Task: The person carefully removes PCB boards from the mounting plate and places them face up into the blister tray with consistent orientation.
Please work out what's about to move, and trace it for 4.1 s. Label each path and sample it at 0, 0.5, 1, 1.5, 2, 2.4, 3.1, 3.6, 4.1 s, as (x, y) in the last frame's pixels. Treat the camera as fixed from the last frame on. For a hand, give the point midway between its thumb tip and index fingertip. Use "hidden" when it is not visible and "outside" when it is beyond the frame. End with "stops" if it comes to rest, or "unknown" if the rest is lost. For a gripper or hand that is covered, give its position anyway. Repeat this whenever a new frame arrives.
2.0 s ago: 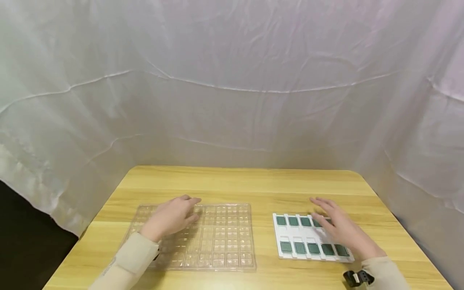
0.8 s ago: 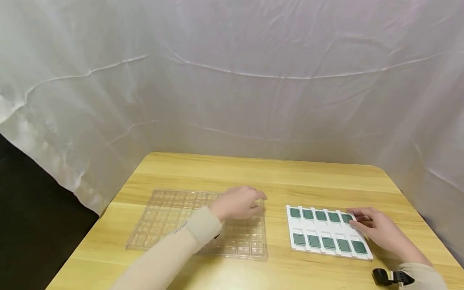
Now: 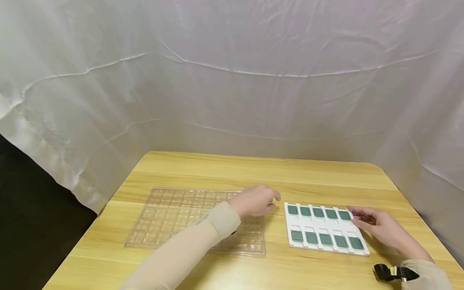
small green PCB board: (293, 210) (293, 210) (293, 210) (293, 210) (293, 209) (293, 209) (293, 207) (285, 199) (267, 189)
left hand: (278, 204) (288, 205) (292, 210) (290, 212) (291, 212) (291, 211) (291, 211) (285, 203) (269, 193)

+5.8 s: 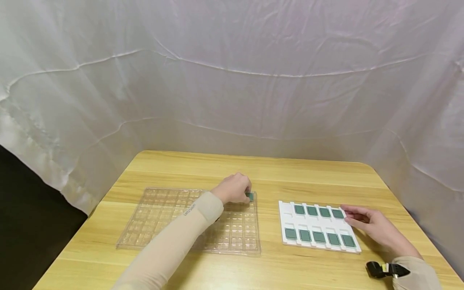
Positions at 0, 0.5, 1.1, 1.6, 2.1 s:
left hand: (249, 200) (250, 200) (250, 200) (250, 200) (262, 196)

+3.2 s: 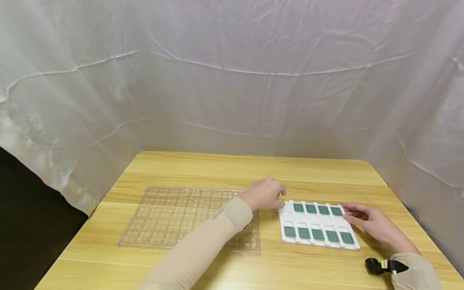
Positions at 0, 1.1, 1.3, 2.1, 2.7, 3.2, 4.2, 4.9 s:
small green PCB board: (299, 208) (298, 208) (298, 208) (298, 207) (299, 208) (299, 208) (298, 207) (281, 193)

